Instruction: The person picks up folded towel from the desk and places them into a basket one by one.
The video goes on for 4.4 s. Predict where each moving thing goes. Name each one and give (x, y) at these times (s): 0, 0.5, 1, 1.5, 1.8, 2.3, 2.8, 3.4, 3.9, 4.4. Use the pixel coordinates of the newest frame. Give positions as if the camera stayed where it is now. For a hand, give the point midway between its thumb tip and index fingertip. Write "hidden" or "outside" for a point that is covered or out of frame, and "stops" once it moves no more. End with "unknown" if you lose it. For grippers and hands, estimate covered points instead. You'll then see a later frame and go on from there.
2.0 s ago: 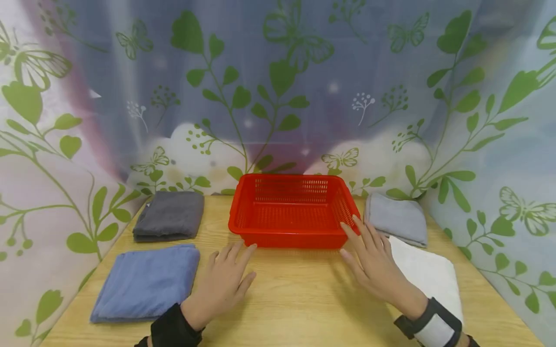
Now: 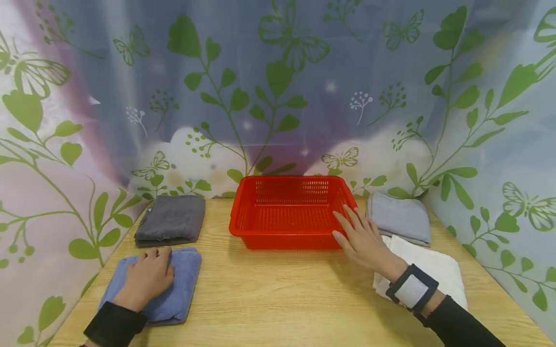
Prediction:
blue folded towel: (153, 285) (154, 285) (153, 286) (153, 285) (154, 285) (161, 286) (174, 291) (198, 301) (218, 307) (234, 308)
left hand: (178, 253) (172, 251) (173, 252) (175, 252) (175, 252) (179, 254) (188, 260) (207, 270) (224, 275) (235, 280)

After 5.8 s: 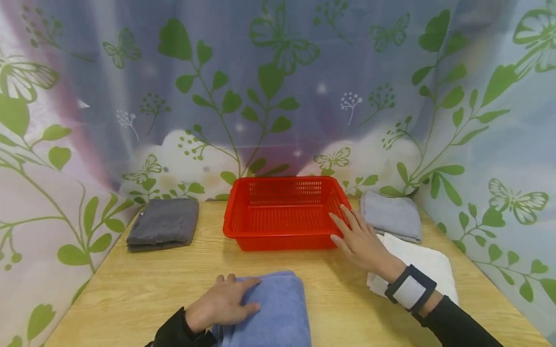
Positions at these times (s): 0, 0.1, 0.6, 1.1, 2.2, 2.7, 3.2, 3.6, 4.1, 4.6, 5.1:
blue folded towel: (266, 312) (266, 312) (268, 313) (277, 314) (301, 315) (301, 313) (305, 310) (308, 293) (296, 263) (296, 235) (297, 209)
left hand: (261, 289) (261, 289) (263, 288) (269, 287) (283, 288) (279, 286) (283, 290) (281, 265) (270, 233) (266, 208) (263, 193)
right hand: (328, 223) (327, 224) (325, 230) (320, 247) (321, 275) (317, 291) (317, 283) (318, 253) (318, 241) (325, 217) (323, 196)

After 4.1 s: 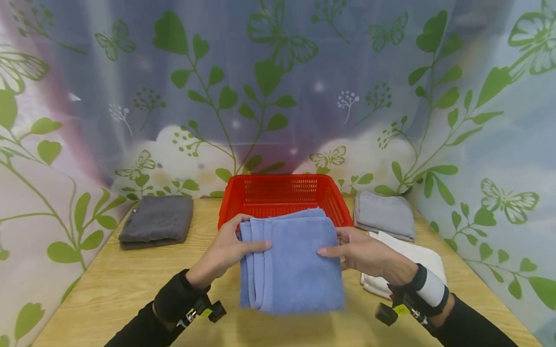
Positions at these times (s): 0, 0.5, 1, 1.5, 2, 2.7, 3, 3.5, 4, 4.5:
blue folded towel: (291, 261) (292, 233) (294, 207) (291, 194) (283, 192) (281, 199) (283, 203) (285, 212) stops
left hand: (265, 231) (262, 206) (259, 191) (264, 185) (262, 181) (261, 183) (261, 188) (260, 183) (256, 184) (244, 183)
right hand: (313, 239) (321, 215) (319, 194) (310, 182) (300, 186) (301, 185) (302, 187) (304, 184) (310, 183) (315, 181)

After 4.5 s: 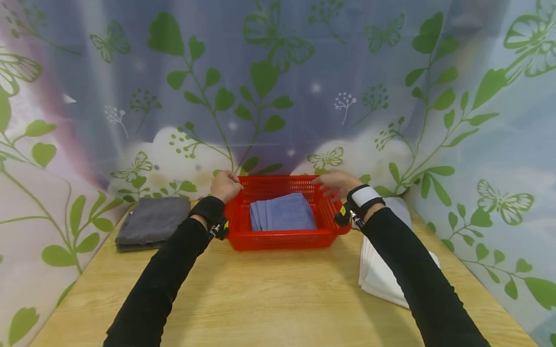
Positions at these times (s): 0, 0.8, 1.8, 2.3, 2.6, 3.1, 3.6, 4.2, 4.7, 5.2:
white folded towel: (387, 275) (387, 275) (387, 275) (387, 275) (387, 275) (397, 271) (400, 272) (401, 273) (401, 273) (398, 276)
left hand: (241, 185) (234, 195) (249, 227) stops
right hand: (312, 182) (318, 182) (340, 258) (360, 270) (372, 264) (388, 256) (391, 252) (391, 253) stops

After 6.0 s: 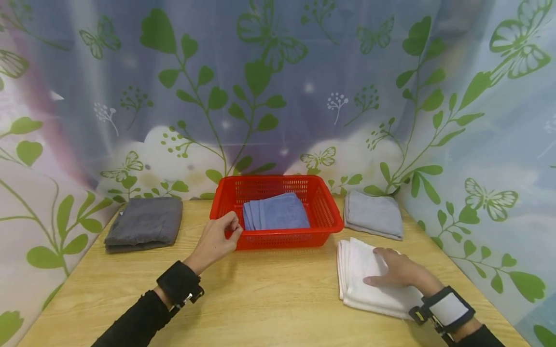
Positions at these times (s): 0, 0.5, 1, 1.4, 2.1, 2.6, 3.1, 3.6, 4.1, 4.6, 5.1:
white folded towel: (379, 278) (370, 280) (364, 282) (362, 282) (354, 287) (346, 289) (341, 289) (333, 293) (326, 295) (319, 299) (316, 301)
left hand: (241, 227) (242, 227) (242, 227) (243, 227) (244, 225) (245, 228) (250, 232) (262, 253) (276, 268) (282, 272) (285, 277)
right hand: (366, 259) (358, 262) (351, 264) (349, 265) (341, 267) (333, 269) (328, 269) (321, 272) (313, 274) (307, 276) (304, 280)

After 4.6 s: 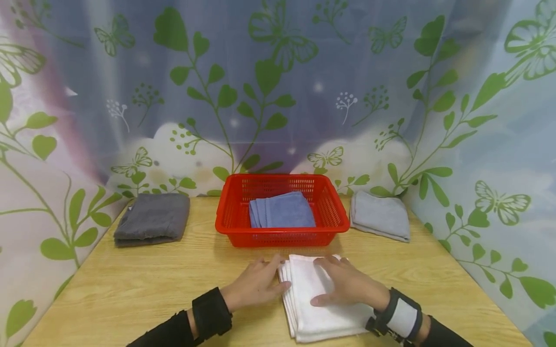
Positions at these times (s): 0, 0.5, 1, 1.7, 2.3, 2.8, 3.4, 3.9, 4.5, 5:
white folded towel: (325, 298) (321, 300) (319, 301) (313, 302) (312, 302) (311, 289) (314, 257) (305, 232) (296, 212) (289, 198)
left hand: (288, 270) (291, 275) (292, 275) (291, 278) (290, 276) (289, 260) (287, 232) (283, 213) (275, 196) (270, 182)
right hand: (313, 276) (309, 278) (308, 275) (321, 267) (318, 266) (322, 254) (328, 224) (324, 203) (313, 186) (305, 171)

